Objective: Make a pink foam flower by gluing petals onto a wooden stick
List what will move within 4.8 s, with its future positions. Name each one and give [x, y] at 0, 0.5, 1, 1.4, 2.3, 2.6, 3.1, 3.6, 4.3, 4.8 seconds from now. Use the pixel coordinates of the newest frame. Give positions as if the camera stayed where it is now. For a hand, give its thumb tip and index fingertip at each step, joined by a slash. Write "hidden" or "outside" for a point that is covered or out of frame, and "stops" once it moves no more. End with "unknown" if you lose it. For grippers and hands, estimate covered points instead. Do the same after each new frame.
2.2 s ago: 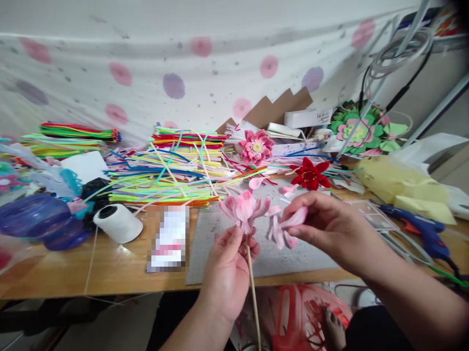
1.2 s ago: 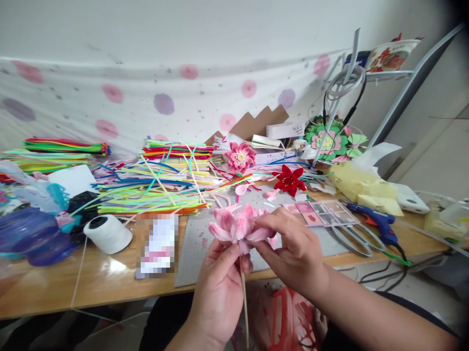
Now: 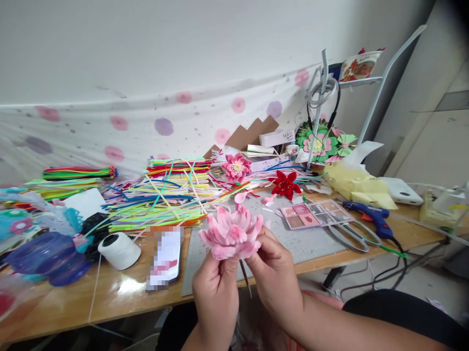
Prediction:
pink flower on wooden stick: [231, 237] [236, 241] [239, 217] [238, 224] [248, 230] [246, 231] [246, 251] [237, 246] [245, 258] [254, 251]
pink petal with stem: [251, 244] [260, 243] [255, 233] [277, 240] [276, 242] [292, 222] [295, 228] [288, 234] hidden hidden
left hand: [238, 254]/[234, 238] [241, 258]/[244, 262] [247, 237]/[247, 229] [234, 235]/[244, 239] [245, 245]/[244, 253] [244, 243]/[251, 245] [250, 267]/[252, 268] [246, 257]/[248, 253] [259, 271]/[247, 265] [264, 270]/[255, 250]
right hand: [242, 245]/[244, 258] [244, 252]/[251, 263] [252, 230]/[245, 239] [269, 225]/[266, 229] [277, 241]/[275, 246] [291, 223]/[279, 216] [291, 227]/[281, 219] [291, 241]/[277, 231] [275, 243]/[273, 233] [293, 279]/[290, 258]

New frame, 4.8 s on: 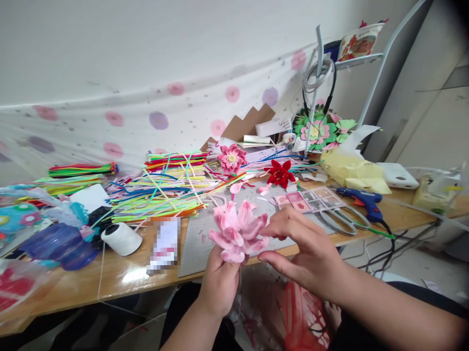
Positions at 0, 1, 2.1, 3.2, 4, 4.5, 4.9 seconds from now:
pink flower on wooden stick: [237, 234] [232, 230] [221, 220] [217, 217] [227, 217] stops
blue hot glue gun: [364, 202] [364, 202] hidden hidden [272, 258] [269, 261] [267, 265]
left hand: [245, 250]/[239, 233] [239, 245]/[237, 231] [228, 232]/[232, 246] [214, 228]/[223, 237] [224, 228]/[228, 238] [224, 231]/[231, 233] [224, 230]/[230, 233]
right hand: [265, 255]/[261, 237] [249, 245]/[255, 250] [336, 182]/[334, 180] unknown

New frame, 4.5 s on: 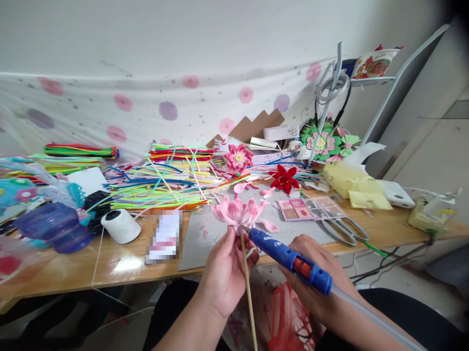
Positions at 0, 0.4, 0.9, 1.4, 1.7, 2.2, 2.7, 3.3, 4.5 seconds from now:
pink flower on wooden stick: [238, 214] [238, 215] [241, 213] [209, 208] [210, 210] [208, 214] [216, 213] [231, 210] [240, 215]
blue hot glue gun: [289, 259] [290, 263] [302, 256] [367, 202] [371, 210] [366, 214] stops
pink petal with stem: [269, 226] [269, 226] [269, 226] [269, 226] [269, 226] [267, 224] [274, 213] [287, 246] [261, 227]
left hand: [234, 227]/[242, 230] [234, 226]/[241, 230] [235, 226]/[242, 227] [210, 213]/[220, 217] [209, 222]/[219, 218] [208, 227]/[213, 225] [214, 224]/[217, 225] [231, 223]/[234, 219] [243, 227]/[247, 231]
right hand: [289, 266]/[290, 269] [290, 269]/[281, 263] [297, 264]/[294, 262] [358, 200]/[359, 199] [361, 202]/[371, 207] [266, 227]/[268, 230] [265, 220]/[273, 213] [301, 252]/[286, 241] [259, 235]/[258, 235]

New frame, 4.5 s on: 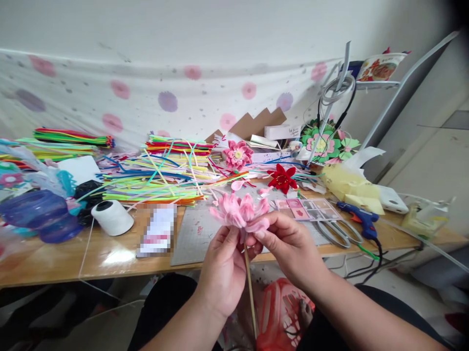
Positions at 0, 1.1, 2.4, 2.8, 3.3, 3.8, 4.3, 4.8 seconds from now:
pink flower on wooden stick: [237, 213] [244, 215] [196, 202] [203, 200] [206, 200] [231, 204] [245, 207] [241, 206]
pink petal with stem: [258, 225] [262, 217] [286, 214] [283, 203] hidden hidden hidden hidden
pink petal with stem: [249, 206] [249, 206] [249, 206] [250, 205] [250, 204] [261, 208] [267, 216] [261, 210]
right hand: [256, 233]/[255, 233] [255, 232]/[260, 222] [280, 205]/[278, 209] [258, 208]/[248, 202] [255, 210]/[248, 205] [265, 215]/[265, 221] [275, 223]/[273, 229] [263, 219]/[263, 221]

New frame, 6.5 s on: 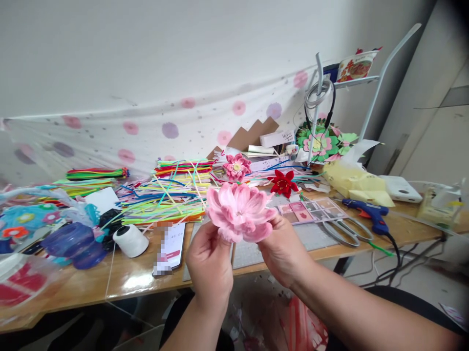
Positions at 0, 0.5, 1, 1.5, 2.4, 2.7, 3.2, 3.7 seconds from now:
pink flower on wooden stick: [240, 214] [247, 244] [249, 240] [252, 203] [234, 211] [213, 213] [191, 210] [192, 214]
pink petal with stem: [258, 230] [288, 280] [284, 277] [268, 203] hidden hidden hidden hidden
left hand: [233, 227]/[224, 221] [223, 246]/[222, 242] unknown
right hand: [242, 230]/[245, 218] [264, 252]/[267, 231] [258, 256]/[272, 235] [260, 213]/[263, 212] [265, 218]/[267, 227] [286, 205]/[281, 206] [265, 207]/[259, 207] [265, 192]/[265, 190]

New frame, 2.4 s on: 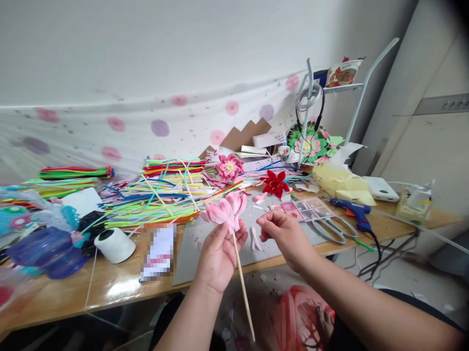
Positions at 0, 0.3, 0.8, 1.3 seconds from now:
pink flower on wooden stick: [226, 213] [204, 215] [182, 212] [183, 216]
left hand: [228, 221]/[232, 223] [208, 226]/[213, 223] [184, 222]/[189, 224] [187, 224]/[190, 220]
right hand: [258, 219]/[260, 228] [277, 206]/[273, 207] [257, 207]/[252, 208] [258, 193]/[257, 191]

